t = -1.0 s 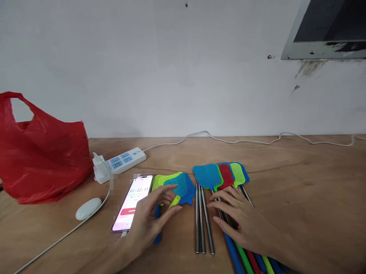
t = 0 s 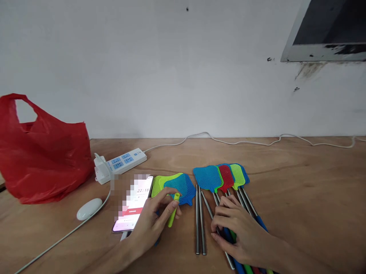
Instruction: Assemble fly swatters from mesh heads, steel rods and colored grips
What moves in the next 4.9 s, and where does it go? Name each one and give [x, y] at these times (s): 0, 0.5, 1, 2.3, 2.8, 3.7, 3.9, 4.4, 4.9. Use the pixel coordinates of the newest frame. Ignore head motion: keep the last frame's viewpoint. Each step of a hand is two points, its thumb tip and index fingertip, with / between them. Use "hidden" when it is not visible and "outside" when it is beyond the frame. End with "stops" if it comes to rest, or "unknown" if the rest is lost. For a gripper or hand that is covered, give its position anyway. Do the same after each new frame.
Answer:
lime green grip: [173, 211] [175, 209] [177, 214] [179, 218] [178, 220] [183, 224] [184, 227] [229, 240] [231, 244]
steel rod: [216, 228] [220, 222] [224, 222] [228, 199] [220, 200] [217, 213] [218, 216] [233, 195] [231, 198]
left hand: [177, 200]/[180, 198] [183, 206]/[182, 217] [187, 212]/[185, 220] [190, 216]/[185, 225] [190, 218]/[191, 226] [194, 225]/[195, 233] [196, 230]/[197, 236] [179, 203]/[178, 190] [173, 203]/[171, 186]
right hand: [214, 232]/[216, 237] [222, 227]/[216, 224] [223, 220]/[221, 223] [228, 186]/[224, 193] [229, 190]/[229, 191] [214, 218]/[217, 214] [213, 223]/[215, 217] [233, 185]/[229, 194] [229, 187]/[226, 197]

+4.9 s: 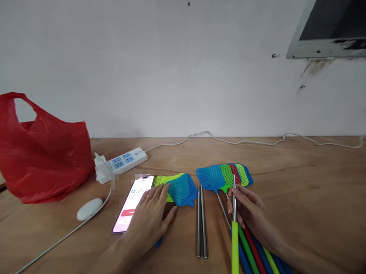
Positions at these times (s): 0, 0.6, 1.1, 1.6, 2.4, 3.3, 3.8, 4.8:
lime green grip: [235, 248] [236, 249] [237, 250] [237, 252] [237, 250] [237, 249] [279, 257] [286, 261]
steel rod: [234, 200] [235, 200] [235, 201] [235, 202] [234, 203] [234, 201] [235, 216] [236, 225]
lime green mesh head: [163, 185] [168, 190] [173, 197] [175, 200] [174, 207] [185, 205] [185, 210] [185, 216]
left hand: [174, 204]/[172, 187] [174, 201]/[171, 184] [178, 207]/[171, 180] [179, 213]/[174, 181] [177, 222]/[172, 186] [175, 194]/[168, 207] [177, 190]/[170, 203] [178, 193]/[174, 206]
right hand: [232, 188]/[229, 199] [232, 188]/[228, 199] [231, 189]/[228, 199] [231, 190]/[228, 200] [231, 190]/[227, 199] [230, 189]/[225, 199] [223, 202]/[216, 211] [223, 210]/[214, 220]

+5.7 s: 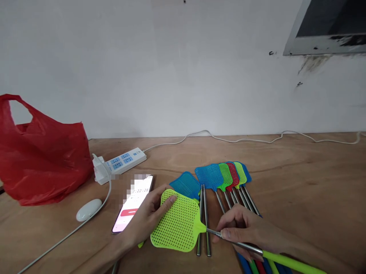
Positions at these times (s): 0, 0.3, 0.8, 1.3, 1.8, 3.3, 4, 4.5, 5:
lime green grip: [292, 263] [286, 268] [281, 259] [283, 262] [277, 250] [244, 245] [252, 257] stops
steel rod: [234, 241] [235, 246] [238, 236] [239, 237] [244, 207] [230, 206] stops
lime green mesh head: [177, 222] [178, 224] [187, 206] [189, 207] [213, 166] [214, 174] stops
left hand: [178, 196]/[176, 205] [179, 201]/[181, 200] [180, 202]/[186, 200] [184, 205]/[188, 196] [181, 203]/[184, 207] [185, 217]/[184, 198] [187, 226]/[184, 196] [184, 221]/[181, 194] [183, 214]/[184, 195]
right hand: [219, 233]/[214, 246] [216, 239]/[210, 251] [220, 224]/[213, 233] [218, 222]/[213, 232] [229, 184]/[228, 198] [224, 198]/[220, 197] [224, 200]/[220, 201] stops

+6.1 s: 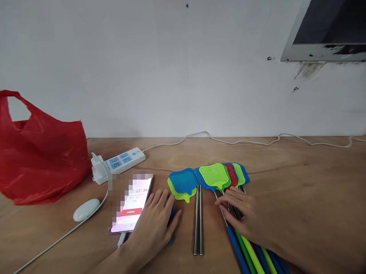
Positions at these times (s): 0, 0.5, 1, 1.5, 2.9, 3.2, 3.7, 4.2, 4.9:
blue grip: [172, 224] [178, 218] [183, 216] [179, 210] [189, 218] [192, 217] [219, 208] [219, 214] [221, 208]
steel rod: [201, 221] [201, 221] [210, 222] [213, 221] [221, 202] [222, 206] [245, 177] [233, 189] [243, 179]
left hand: [178, 209]/[176, 208] [182, 214]/[177, 218] [187, 210]/[184, 219] [185, 201]/[183, 209] [194, 223]/[191, 219] [195, 220]/[194, 216] [179, 209]/[185, 206] [167, 216]/[182, 204] [174, 202]/[178, 197]
right hand: [223, 204]/[217, 207] [211, 213]/[203, 215] [211, 222]/[211, 223] [211, 215]/[216, 218] [210, 209]/[207, 205] [208, 214]/[205, 209] [234, 184]/[230, 187] [221, 202]/[218, 209] [227, 193]/[222, 199]

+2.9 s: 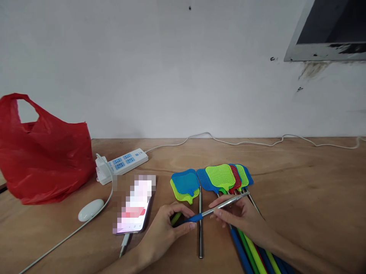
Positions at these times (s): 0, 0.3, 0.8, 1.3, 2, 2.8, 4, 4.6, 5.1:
blue grip: [192, 220] [196, 219] [224, 210] [223, 216] [225, 211] [222, 212] [243, 233] [260, 233] [266, 238]
steel rod: [225, 204] [227, 208] [249, 179] [237, 191] [247, 181] [237, 183] [225, 183] [219, 203] [218, 212]
blue mesh head: [186, 182] [186, 182] [186, 182] [186, 182] [186, 182] [182, 192] [185, 200] [186, 192] [183, 190]
left hand: [197, 225]/[194, 221] [198, 222]/[198, 218] [183, 210]/[188, 208] [171, 218]/[185, 205] [177, 204]/[181, 199] [187, 213]/[188, 194] [187, 216]/[183, 190] [186, 206]/[180, 185] [184, 203]/[178, 184]
right hand: [215, 211]/[211, 207] [212, 216]/[209, 211] [239, 186]/[234, 189] [225, 204]/[222, 212] [232, 195]/[226, 201] [224, 198]/[220, 204] [225, 194]/[233, 213] [222, 205]/[217, 219] [218, 213]/[217, 229]

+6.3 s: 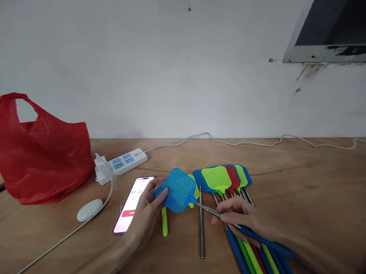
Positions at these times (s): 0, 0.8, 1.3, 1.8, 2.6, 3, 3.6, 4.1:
blue grip: [265, 241] [264, 239] [264, 241] [265, 246] [273, 248] [276, 249] [252, 240] [250, 248]
steel rod: [217, 214] [217, 211] [218, 212] [218, 213] [220, 214] [223, 214] [225, 198] [230, 208]
blue mesh head: [177, 190] [176, 188] [177, 188] [177, 189] [176, 189] [181, 189] [203, 166] [215, 175]
left hand: [169, 186]/[166, 181] [169, 187]/[168, 173] [173, 192]/[164, 174] [174, 192]/[165, 173] [174, 194]/[164, 176] [175, 193]/[167, 176] [173, 193]/[172, 187] [175, 205]/[177, 209]
right hand: [218, 215]/[213, 226] [217, 212]/[209, 220] [216, 210]/[209, 222] [214, 213]/[208, 226] [215, 210]/[208, 228] [216, 208]/[213, 229] [217, 194]/[216, 184] [221, 201]/[220, 206]

